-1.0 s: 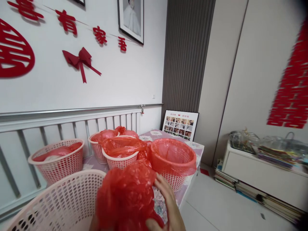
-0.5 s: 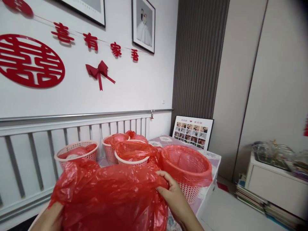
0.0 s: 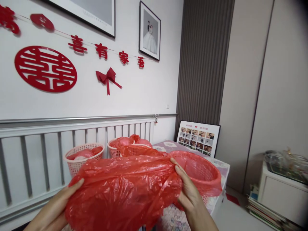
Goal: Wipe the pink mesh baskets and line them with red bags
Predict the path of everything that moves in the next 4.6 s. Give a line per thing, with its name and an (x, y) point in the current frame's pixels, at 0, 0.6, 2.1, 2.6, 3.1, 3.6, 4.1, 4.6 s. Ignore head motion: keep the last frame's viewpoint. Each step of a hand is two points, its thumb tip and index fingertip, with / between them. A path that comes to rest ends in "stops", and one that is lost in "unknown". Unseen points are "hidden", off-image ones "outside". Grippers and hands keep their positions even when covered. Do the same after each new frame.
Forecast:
red plastic bag: (125, 191) (131, 178) (95, 214) outside (77, 221) (76, 212) (75, 215) (82, 217)
left hand: (88, 176)/(93, 174) (119, 191)/(115, 162) (71, 202)/(85, 186) outside/(102, 204) (72, 199)/(79, 205) (52, 187)/(67, 179) (61, 178)/(64, 184) (59, 199)/(75, 185)
right hand: (174, 165)/(171, 160) (152, 140)/(151, 135) unknown

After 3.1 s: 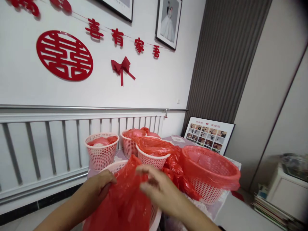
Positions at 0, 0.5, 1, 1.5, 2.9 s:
red plastic bag: (121, 200) (112, 192) (117, 195) (118, 197) (122, 183)
left hand: (109, 181)/(114, 187) (90, 169)/(99, 164) (97, 162)/(99, 168) (97, 180)/(107, 169) (99, 178)/(102, 191)
right hand: (138, 191)/(137, 173) (147, 166)/(150, 165) (156, 162)/(146, 170) (144, 172)/(151, 168) (144, 168)/(145, 174)

